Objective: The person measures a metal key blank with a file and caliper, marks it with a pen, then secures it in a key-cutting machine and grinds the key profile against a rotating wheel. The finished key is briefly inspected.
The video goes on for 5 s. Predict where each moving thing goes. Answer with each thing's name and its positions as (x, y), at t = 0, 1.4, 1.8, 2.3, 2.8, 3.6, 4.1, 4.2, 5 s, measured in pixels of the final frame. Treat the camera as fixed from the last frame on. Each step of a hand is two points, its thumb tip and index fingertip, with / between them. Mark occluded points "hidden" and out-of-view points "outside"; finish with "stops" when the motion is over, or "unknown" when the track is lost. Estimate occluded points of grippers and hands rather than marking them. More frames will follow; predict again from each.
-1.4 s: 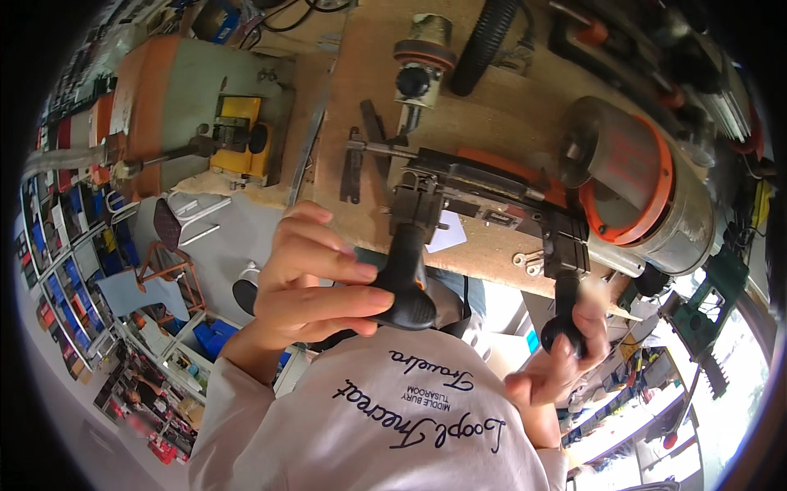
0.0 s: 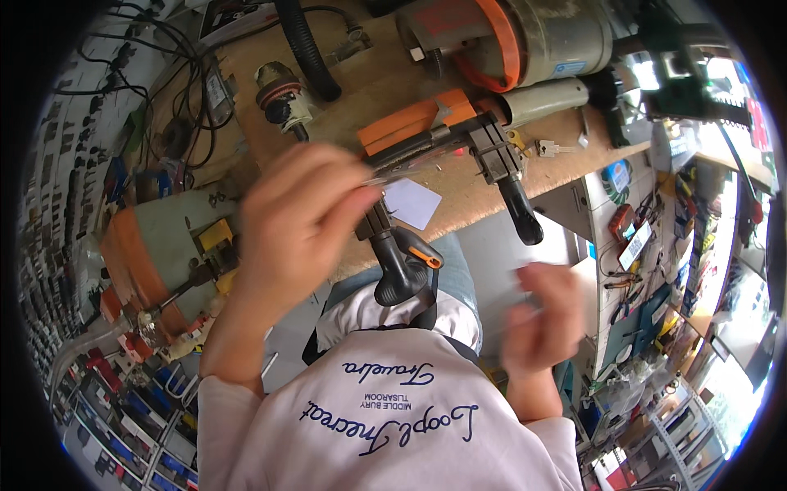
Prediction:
long metal key blank: (408, 169) (509, 139) (512, 139) (514, 139) (513, 139) (502, 142) (503, 143) (498, 126) (477, 101)
black key-cutting machine carriage: (424, 153) (424, 153) (424, 153) (424, 153) (424, 153) (398, 170) (410, 173) (409, 168) (398, 165)
black clamp wing handle: (525, 221) (521, 226) (519, 227) (518, 230) (514, 231) (518, 220) (521, 222) (526, 210) (517, 177)
left hand: (369, 193)/(358, 182) (470, 151)/(484, 134) (476, 152)/(487, 134) (475, 151)/(489, 134) (481, 159)/(488, 138) (444, 317)/(446, 283) (420, 280)/(428, 274) (414, 276)/(421, 270) (388, 249)/(385, 239)
right hand: (502, 288)/(518, 259) (494, 240)/(521, 215) (547, 221)/(516, 194) (505, 228)/(478, 206) (543, 220)/(516, 196) (607, 210)/(609, 178) (603, 48)/(588, 54) (620, 42)/(594, 53) (633, 79)/(598, 83)

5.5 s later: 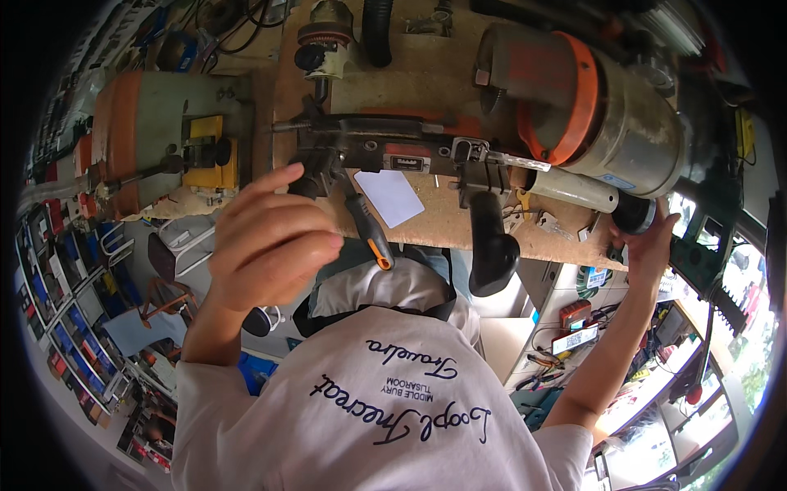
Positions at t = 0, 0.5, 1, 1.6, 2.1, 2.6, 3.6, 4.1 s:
long metal key blank: (503, 157) (497, 138) (493, 121) (506, 107) (488, 106) (484, 102) (472, 91) (473, 93)
black key-cutting machine carriage: (401, 155) (398, 146) (393, 135) (403, 125) (393, 123) (390, 150) (387, 105) (387, 105)
black clamp wing handle: (492, 255) (498, 227) (492, 198) (503, 166) (497, 153) (491, 171) (482, 135) (481, 133)
left hand: (333, 237)/(331, 236) (310, 208)/(308, 204) (288, 188)/(291, 182) (273, 177)/(276, 153) (213, 206)/(288, 155) (231, 224)/(304, 184) (219, 209)/(292, 169) (217, 203)/(295, 164)
right hand: (677, 214)/(647, 185) (674, 222)/(649, 190) (669, 223)/(649, 196) (655, 221)/(631, 203) (608, 263)/(599, 251) (428, 204)/(421, 202) (659, 230)/(647, 206) (659, 232)/(645, 206)

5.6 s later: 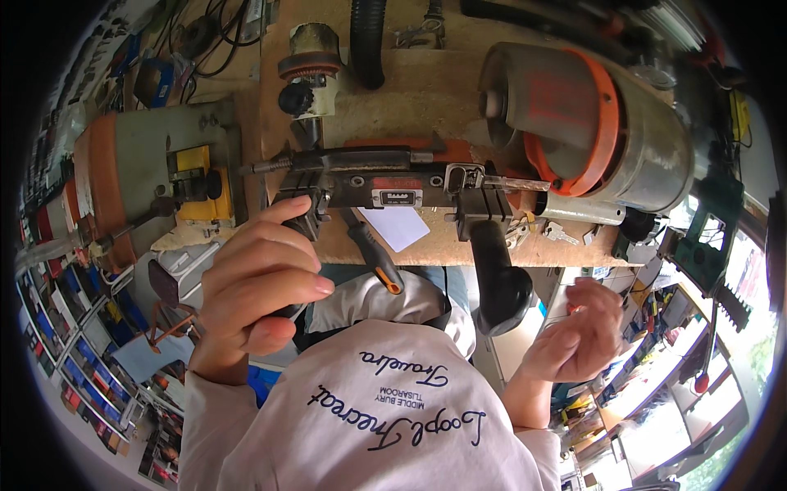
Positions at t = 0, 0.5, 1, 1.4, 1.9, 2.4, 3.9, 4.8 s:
long metal key blank: (499, 180) (501, 163) (495, 192) (500, 225) (504, 211) (499, 166) (492, 154) (493, 153)
black key-cutting machine carriage: (392, 188) (396, 180) (389, 192) (397, 204) (390, 202) (389, 182) (392, 172) (390, 172)
black clamp wing handle: (502, 290) (517, 263) (490, 300) (480, 303) (495, 318) (501, 262) (518, 248) (518, 246)
left hand: (285, 351)/(316, 282) (250, 318)/(303, 247) (304, 356)/(327, 298) (341, 347)/(355, 320) (329, 338)/(348, 296) (226, 283)/(284, 236) (206, 300)/(282, 222) (214, 270)/(284, 217)
right hand: (569, 342)/(598, 298) (667, 236)/(662, 201) (435, 349)/(507, 314) (475, 301)/(477, 329) (646, 363)/(606, 312) (658, 221)/(652, 193) (664, 228)/(653, 201) (661, 233)/(655, 198)

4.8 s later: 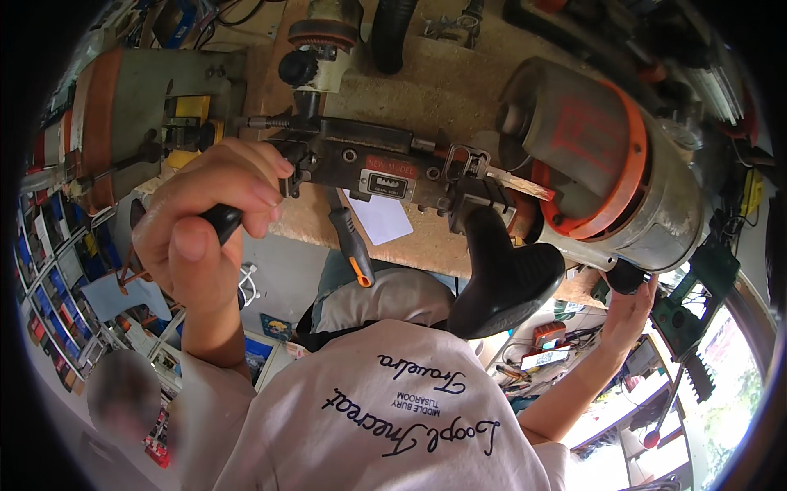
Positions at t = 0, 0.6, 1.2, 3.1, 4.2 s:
left hand: (170, 247)/(259, 196) (173, 244)/(263, 189) (170, 275)/(261, 199) (169, 244)/(261, 192) (168, 247)/(260, 184)

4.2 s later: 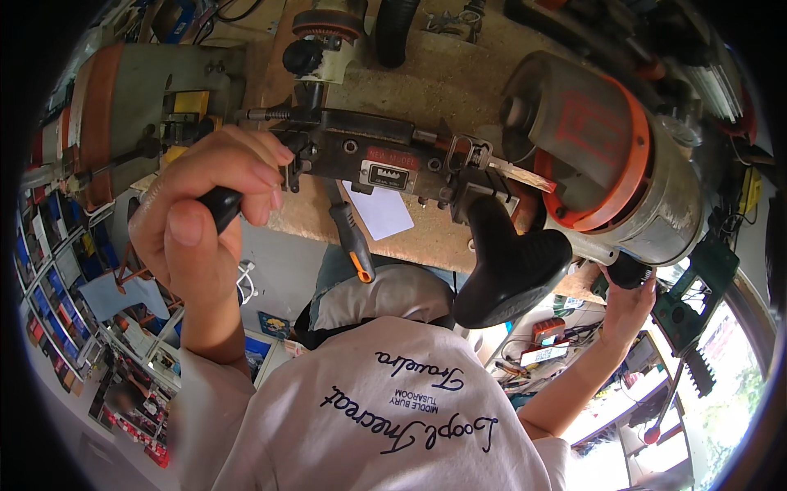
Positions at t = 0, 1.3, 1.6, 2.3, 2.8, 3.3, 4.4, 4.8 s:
left hand: (167, 236)/(263, 173) (172, 225)/(264, 170) (174, 229)/(267, 172) (174, 229)/(268, 172) (171, 226)/(266, 172) (178, 254)/(269, 185) (171, 226)/(263, 179) (172, 231)/(265, 179)
right hand: (654, 283)/(647, 246) (649, 280)/(643, 244) (647, 280)/(641, 242) (652, 276)/(641, 244) (655, 265)/(636, 246) (647, 282)/(648, 240) (653, 269)/(639, 245) (651, 279)/(647, 240)

